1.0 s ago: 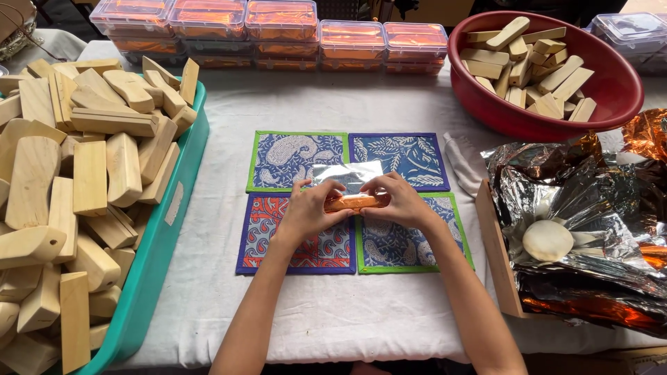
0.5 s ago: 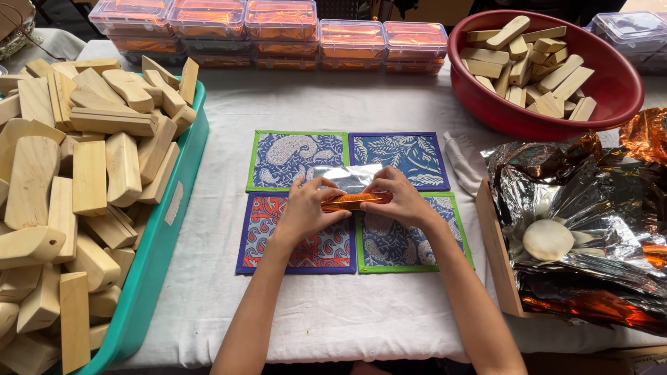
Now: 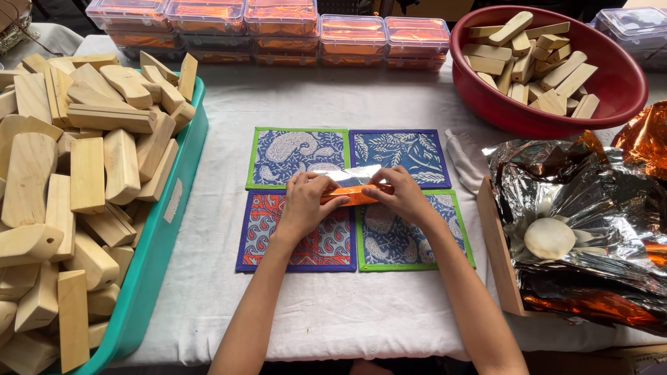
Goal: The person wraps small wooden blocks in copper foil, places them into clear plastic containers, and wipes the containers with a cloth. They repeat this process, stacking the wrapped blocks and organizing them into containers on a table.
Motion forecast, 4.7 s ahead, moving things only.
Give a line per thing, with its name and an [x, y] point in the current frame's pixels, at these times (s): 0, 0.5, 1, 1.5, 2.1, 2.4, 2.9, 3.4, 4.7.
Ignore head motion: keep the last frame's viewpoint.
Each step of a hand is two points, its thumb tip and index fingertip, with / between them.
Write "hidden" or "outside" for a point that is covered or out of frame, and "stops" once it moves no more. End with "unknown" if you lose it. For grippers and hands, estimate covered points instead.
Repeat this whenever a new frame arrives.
copper foil-wrapped block: [352, 193] [356, 201] [360, 198] [357, 193] [351, 161] [363, 165] [360, 170] [355, 181] [357, 193]
left hand: [346, 203]/[335, 190] [347, 199]/[335, 189] [353, 220]/[348, 193] [353, 211]/[342, 185] [346, 181]/[338, 170] [356, 187]/[361, 177] [362, 192]/[364, 177] [374, 207]/[350, 176] [348, 195]/[340, 194]
right hand: [364, 191]/[372, 187] [363, 192]/[368, 189] [366, 217]/[366, 193] [366, 200]/[372, 188] [391, 162]/[380, 150] [377, 172]/[370, 167] [382, 170]/[376, 173] [372, 173]/[366, 173] [363, 200]/[371, 187]

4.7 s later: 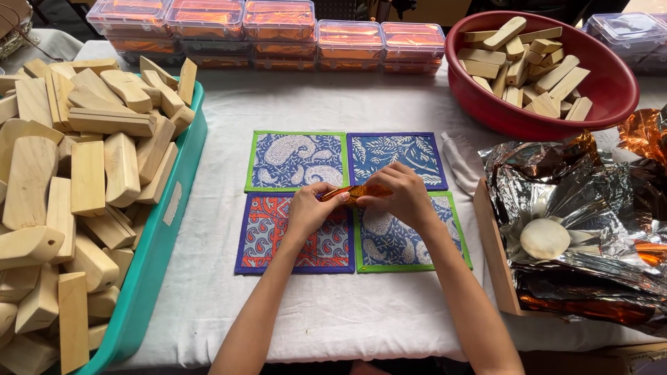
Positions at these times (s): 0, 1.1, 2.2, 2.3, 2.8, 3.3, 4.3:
copper foil-wrapped block: [354, 194] [357, 196] [355, 189] [346, 173] [298, 143] stops
left hand: [346, 196]/[337, 196] [357, 213]/[350, 185] [343, 203]/[345, 183] [335, 187]/[334, 170] [297, 159]/[280, 148] [302, 166]/[277, 148] [285, 148]/[263, 139]
right hand: [360, 201]/[369, 188] [365, 208]/[365, 187] [404, 159]/[404, 155] [402, 161]/[402, 157] [395, 167]/[397, 161] [418, 161]/[428, 149] [421, 164]/[442, 151]

